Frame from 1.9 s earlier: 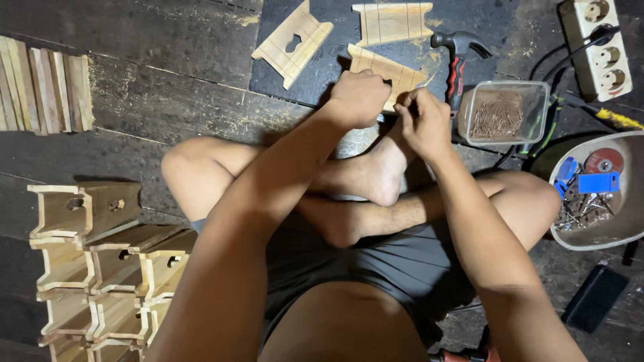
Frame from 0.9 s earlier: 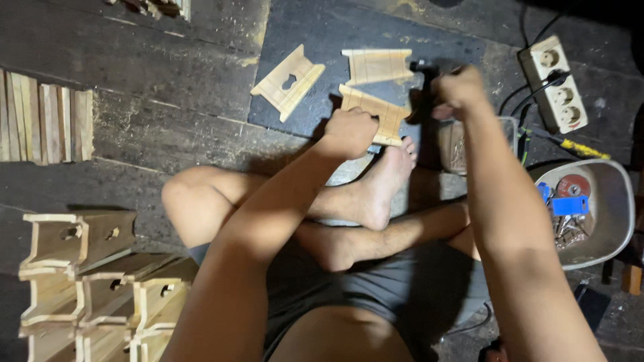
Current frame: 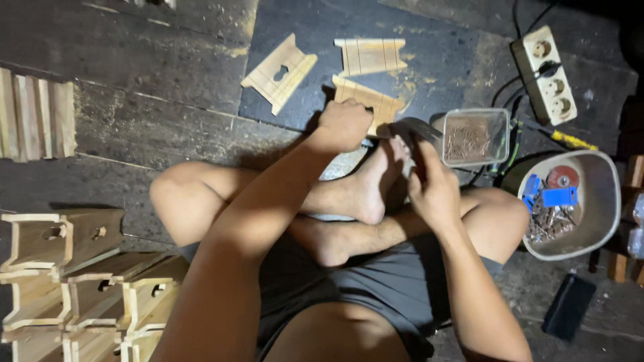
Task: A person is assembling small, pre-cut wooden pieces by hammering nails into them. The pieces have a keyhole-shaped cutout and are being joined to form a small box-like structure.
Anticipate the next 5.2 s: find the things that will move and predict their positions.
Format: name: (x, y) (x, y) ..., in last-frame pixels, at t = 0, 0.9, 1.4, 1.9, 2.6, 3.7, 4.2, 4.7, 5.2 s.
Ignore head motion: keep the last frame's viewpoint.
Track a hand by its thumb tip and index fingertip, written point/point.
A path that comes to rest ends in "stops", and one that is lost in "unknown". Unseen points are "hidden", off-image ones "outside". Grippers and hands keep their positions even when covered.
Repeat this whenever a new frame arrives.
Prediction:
claw hammer with red and black handle: (416, 144) (433, 142) (432, 147) (407, 154) (430, 154) (419, 156) (416, 166) (428, 155) (422, 184)
left hand: (359, 130)/(362, 126) (360, 126)/(360, 127) (357, 128)/(358, 129) (356, 128)/(358, 129) (358, 122)/(357, 128) (357, 126)/(356, 128) (364, 123)/(366, 119) (363, 126)/(361, 129) (356, 123)/(358, 94)
right hand: (414, 172)/(422, 137) (415, 170)/(435, 141) (413, 173)/(447, 139) (401, 174)/(425, 142) (404, 180)/(418, 168) (408, 172)/(427, 154) (407, 183)/(418, 166) (399, 176)/(408, 156) (418, 196)/(421, 183)

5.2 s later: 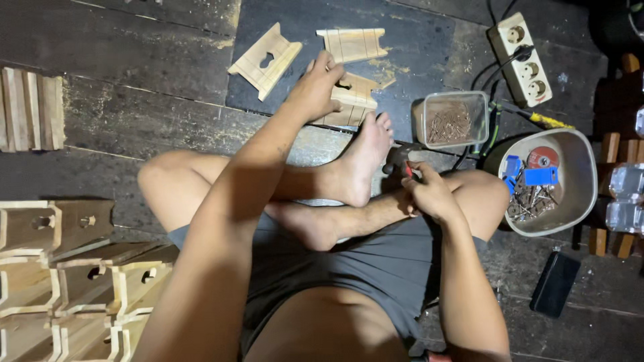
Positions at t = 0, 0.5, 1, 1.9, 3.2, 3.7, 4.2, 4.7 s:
joined wooden panels with keyhole cutout: (348, 99) (337, 100) (349, 92) (354, 89) (347, 87) (348, 85) (349, 84) (356, 94)
left hand: (341, 107)/(341, 80) (317, 105)/(314, 89) (320, 111)/(322, 99) (323, 107)/(323, 95) (323, 113)/(319, 107) (322, 113)/(319, 106) (325, 114)/(325, 102) (326, 107)/(319, 88)
right hand: (403, 178)/(406, 167) (418, 170)/(423, 160) (437, 119)/(439, 114) (454, 115)/(457, 115) (342, 112)/(343, 90) (334, 109)/(334, 91) (332, 113)/(331, 88) (411, 183)/(430, 165)

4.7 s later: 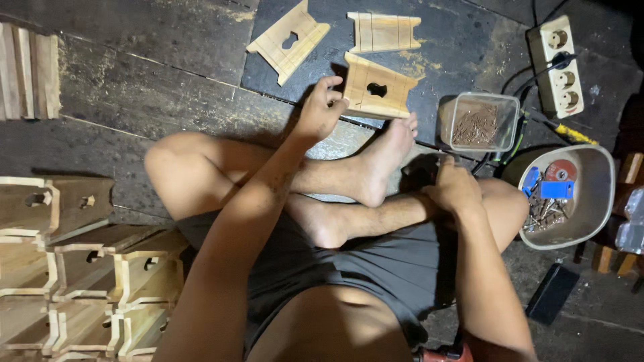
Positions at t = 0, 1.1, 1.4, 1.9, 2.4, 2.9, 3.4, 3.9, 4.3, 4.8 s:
claw hammer with red and black handle: (428, 176) (381, 124) (376, 125) (397, 138) (401, 129) (380, 116) (376, 126) (433, 132) (433, 156) (437, 173)
joined wooden panels with keyhole cutout: (378, 88) (372, 89) (371, 90) (371, 86) (375, 82) (374, 85) (374, 96) (373, 87) (417, 119) (449, 219)
left hand: (345, 100)/(339, 78) (342, 96)/(345, 87) (341, 96)/(342, 88) (345, 94)/(343, 87) (346, 93)/(346, 87) (345, 92)/(343, 84) (344, 96)/(343, 86) (349, 107)/(339, 72) (398, 157)/(394, 145) (415, 241)/(435, 217)
right hand: (423, 185)/(443, 168) (376, 150)/(393, 124) (375, 149)/(388, 123) (379, 149)/(387, 130) (387, 153)/(398, 143) (375, 152)/(383, 137) (374, 153)/(378, 137) (417, 158)/(440, 134) (426, 168)/(437, 153) (470, 189)/(483, 162)

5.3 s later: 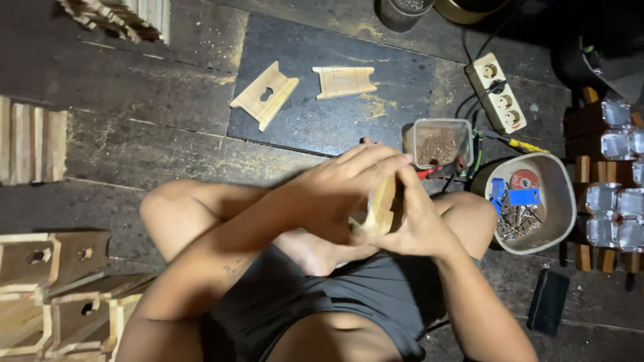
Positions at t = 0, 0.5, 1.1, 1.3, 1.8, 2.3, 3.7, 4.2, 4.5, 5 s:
claw hammer with red and black handle: (425, 173) (416, 181) (368, 154) (348, 154) (360, 159) (392, 205) (398, 179) stops
joined wooden panels with keyhole cutout: (380, 206) (345, 125) (337, 130) (340, 133) (338, 134) (345, 129) (403, 230) (355, 129) stops
left hand: (379, 235)/(405, 161) (345, 152)/(343, 111) (328, 163)/(317, 113) (328, 164)/(318, 115) (328, 169)/(317, 120) (344, 152)/(351, 112) (370, 284)/(399, 215) (328, 157)/(358, 103) (325, 152)/(339, 99) (333, 151)/(344, 99)
right hand: (369, 245)/(390, 158) (441, 183)/(433, 169) (368, 185)/(375, 150) (354, 189)/(352, 155) (358, 193)/(355, 167) (393, 225)/(396, 210) (422, 188)/(410, 182) (356, 156)/(366, 107) (425, 135)/(432, 120) (424, 152)/(427, 149)

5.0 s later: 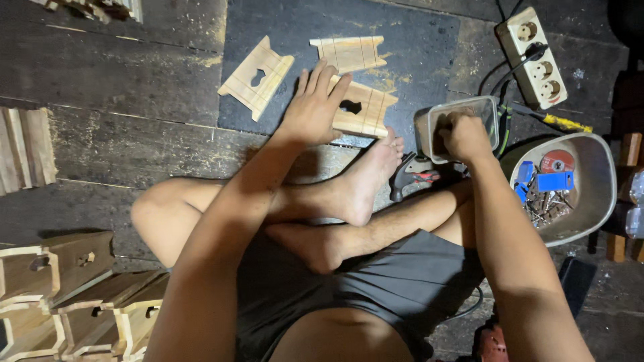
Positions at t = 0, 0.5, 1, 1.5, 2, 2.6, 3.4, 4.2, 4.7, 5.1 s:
claw hammer with red and black handle: (418, 177) (418, 177) (418, 177) (418, 177) (418, 177) (413, 176) (409, 176) (391, 151) (368, 148) (370, 151)
joined wooden panels with keyhole cutout: (357, 109) (355, 107) (356, 107) (352, 105) (349, 106) (356, 104) (341, 111) stops
left hand: (337, 137)/(348, 77) (333, 133)/(345, 79) (334, 131)/(345, 78) (335, 132)/(345, 79) (336, 132)/(346, 79) (336, 130)/(345, 80) (348, 130)/(344, 129) (344, 134)/(338, 135) stops
right hand: (442, 130)/(446, 126) (445, 136)/(445, 131) (431, 122)/(428, 124) (366, 124)/(365, 106) (362, 122)/(364, 105) (356, 126)/(358, 117) (416, 178)/(413, 172) (381, 180)/(401, 138) (368, 168)/(378, 136) (369, 171)/(379, 141)

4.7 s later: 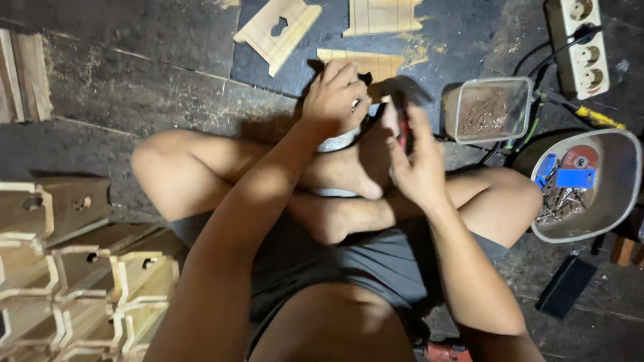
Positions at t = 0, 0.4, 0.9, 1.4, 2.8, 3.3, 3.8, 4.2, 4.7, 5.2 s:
claw hammer with red and black handle: (402, 111) (404, 115) (442, 112) (425, 139) (412, 87) (418, 83) (410, 87) (407, 93) (424, 104) (440, 104)
joined wooden panels with keyhole cutout: (364, 74) (369, 71) (366, 76) (349, 100) (368, 67) (373, 61) (363, 67) (366, 67) (368, 76) (371, 69)
left hand: (367, 95)/(361, 93) (369, 94)/(362, 93) (358, 85)/(354, 66) (341, 93)/(297, 94) (373, 78)/(377, 71) (380, 87)/(380, 72) (386, 78)/(380, 67) (388, 81)/(381, 66) (385, 87)/(380, 70) (390, 80)/(384, 60)
right hand: (395, 135)/(412, 101) (395, 139)/(411, 106) (414, 132)/(451, 91) (404, 160)/(440, 122) (404, 122)/(430, 83) (411, 122)/(437, 80) (405, 123)/(425, 78) (407, 131)/(420, 93) (415, 129)/(437, 84) (422, 130)/(445, 90)

